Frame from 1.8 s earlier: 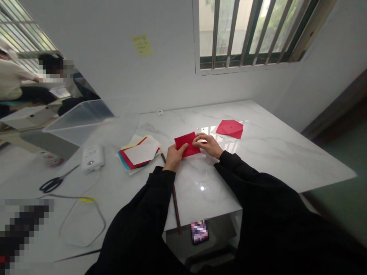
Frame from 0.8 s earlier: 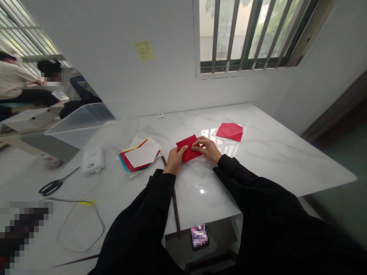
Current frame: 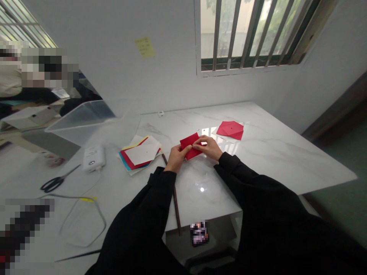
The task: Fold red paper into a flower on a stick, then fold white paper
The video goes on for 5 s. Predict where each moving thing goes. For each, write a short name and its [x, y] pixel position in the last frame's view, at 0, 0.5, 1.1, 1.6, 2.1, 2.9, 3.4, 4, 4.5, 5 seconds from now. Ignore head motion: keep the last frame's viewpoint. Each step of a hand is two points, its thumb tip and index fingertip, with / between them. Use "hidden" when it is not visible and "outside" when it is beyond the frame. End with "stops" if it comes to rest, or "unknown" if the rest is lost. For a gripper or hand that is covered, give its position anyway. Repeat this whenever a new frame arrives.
folded red paper: [191, 145] [190, 145] [192, 145] [197, 140] [197, 138] [197, 140] [194, 149] stops
brown wooden stick: [175, 196] [175, 196] [175, 196] [175, 196] [171, 187] [169, 179] [168, 180] [171, 182] stops
left hand: [193, 146]/[193, 144] [192, 144]/[192, 143] [194, 146]/[190, 142] [182, 147]/[179, 147] [174, 158]/[175, 148] [184, 147]/[185, 143] [185, 148]/[186, 144] [190, 154]/[191, 150] stops
right hand: [192, 146]/[193, 145] [192, 145]/[195, 132] [193, 146]/[192, 144] [198, 139]/[197, 139] [198, 139]/[196, 138] [198, 140]/[195, 139] [193, 148]/[193, 147] [193, 150]/[193, 150] [193, 150]/[192, 147] [194, 150]/[192, 145]

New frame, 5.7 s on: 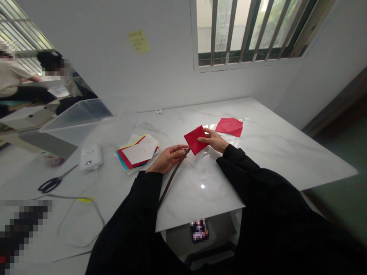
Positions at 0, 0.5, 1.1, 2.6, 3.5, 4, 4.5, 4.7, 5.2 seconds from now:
folded red paper: [196, 141] [196, 139] [187, 130] [187, 131] [189, 133] [188, 132] [194, 137] [192, 135] [191, 134]
brown wooden stick: [171, 178] [171, 176] [174, 170] [173, 171] stops
small pin: hidden hidden [188, 130] [188, 130] [190, 132] [188, 131] [195, 136] [193, 135] [191, 134]
left hand: [186, 153]/[188, 148] [186, 154]/[189, 148] [182, 147]/[182, 142] [182, 147]/[181, 142] [182, 148]/[182, 143] [181, 147]/[180, 143] [185, 152]/[184, 147] [183, 150]/[183, 146] [183, 149]/[182, 144]
right hand: [197, 139]/[197, 133] [198, 138]/[197, 132] [207, 134]/[203, 127] [201, 140]/[199, 143] [205, 141]/[201, 132] [202, 143]/[200, 146] [204, 140]/[199, 129] [204, 141]/[199, 136] [205, 141]/[200, 137]

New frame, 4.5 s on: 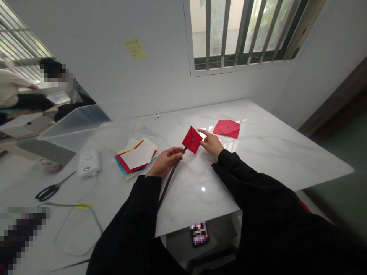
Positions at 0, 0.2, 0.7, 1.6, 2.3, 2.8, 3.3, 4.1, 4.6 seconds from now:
folded red paper: [192, 140] [190, 139] [188, 137] [186, 136] [187, 135] [187, 136] [186, 135] [179, 131] [173, 130]
brown wooden stick: [170, 176] [170, 176] [170, 176] [170, 175] [170, 175] [170, 175] [170, 175] [173, 170] [182, 167]
small pin: [193, 139] [191, 138] [189, 137] [187, 135] [188, 136] [187, 136] [186, 134] [179, 130] [173, 129]
left hand: [183, 155]/[183, 150] [181, 153]/[181, 149] [181, 152]/[181, 148] [180, 151]/[179, 148] [180, 151]/[180, 147] [180, 152]/[180, 148] [180, 151]/[179, 147] [176, 148]/[175, 142] [177, 149]/[173, 139]
right hand: [203, 142]/[197, 131] [202, 143]/[197, 138] [203, 144]/[198, 140] [198, 150]/[197, 156] [202, 145]/[198, 147] [204, 142]/[199, 143] [200, 148]/[198, 153] [203, 141]/[202, 150] [179, 161]/[181, 168]

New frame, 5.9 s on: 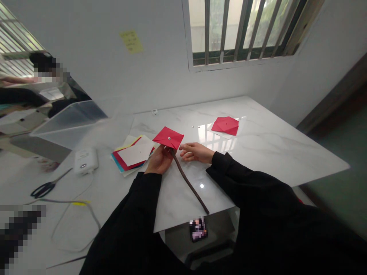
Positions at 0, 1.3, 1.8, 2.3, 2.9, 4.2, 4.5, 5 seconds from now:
folded red paper: [169, 138] [178, 141] [185, 139] [183, 144] [183, 144] [184, 147] stops
brown wooden stick: [183, 176] [178, 189] [177, 185] [166, 192] [165, 193] stops
small pin: [169, 138] [179, 140] [184, 139] [183, 145] [182, 145] hidden hidden [185, 148]
left hand: [169, 139]/[169, 136] [177, 144]/[177, 143] [172, 146]/[172, 141] [183, 146]/[180, 148] [183, 145]/[179, 151] [189, 149]/[183, 153] [188, 148]/[183, 153] [185, 148]/[183, 153]
right hand: [179, 146]/[180, 151] [181, 144]/[183, 145] [188, 140]/[189, 141] [186, 144]/[187, 145] [186, 144]/[185, 141] [184, 148]/[184, 149] [186, 147]/[185, 146] [188, 140]/[188, 139]

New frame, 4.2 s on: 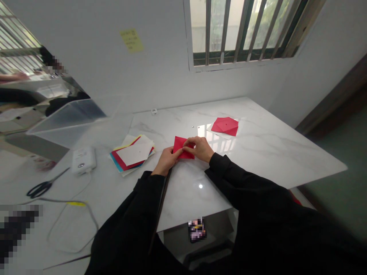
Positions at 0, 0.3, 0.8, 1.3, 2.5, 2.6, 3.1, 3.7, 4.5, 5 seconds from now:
right hand: [183, 148]/[183, 149] [185, 147]/[184, 147] [187, 141]/[187, 139] [184, 148]/[184, 148] [184, 148]/[186, 149] [184, 148]/[186, 149] [185, 147]/[186, 149] [185, 147]/[187, 150] stops

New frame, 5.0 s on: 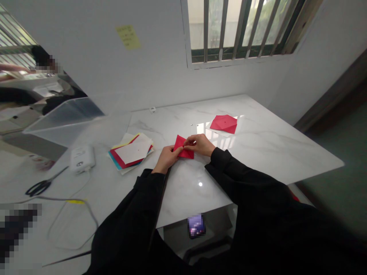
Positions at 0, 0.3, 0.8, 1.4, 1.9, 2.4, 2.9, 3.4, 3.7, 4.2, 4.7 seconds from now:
folded red paper: [183, 147] [184, 147] [177, 141] [173, 140] [175, 141] [185, 151] [183, 152] [184, 148] [188, 144] [180, 148] [183, 148]
left hand: [184, 147]/[182, 153] [183, 148]/[182, 153] [178, 145]/[173, 148] [174, 141]/[171, 147] [174, 143]/[174, 149] [180, 147]/[181, 150] [177, 147]/[178, 149] [176, 147]/[176, 154] [177, 145]/[179, 152] [169, 142]/[174, 147] [171, 145]/[173, 152]
right hand: [184, 148]/[184, 147] [184, 148]/[185, 147] [197, 140]/[195, 141] [202, 146]/[200, 146] [196, 141]/[194, 143] [191, 142]/[192, 135] [192, 146]/[188, 141] [194, 139]/[193, 139] [198, 133]/[201, 133] [190, 146]/[193, 126] [193, 144]/[192, 139]

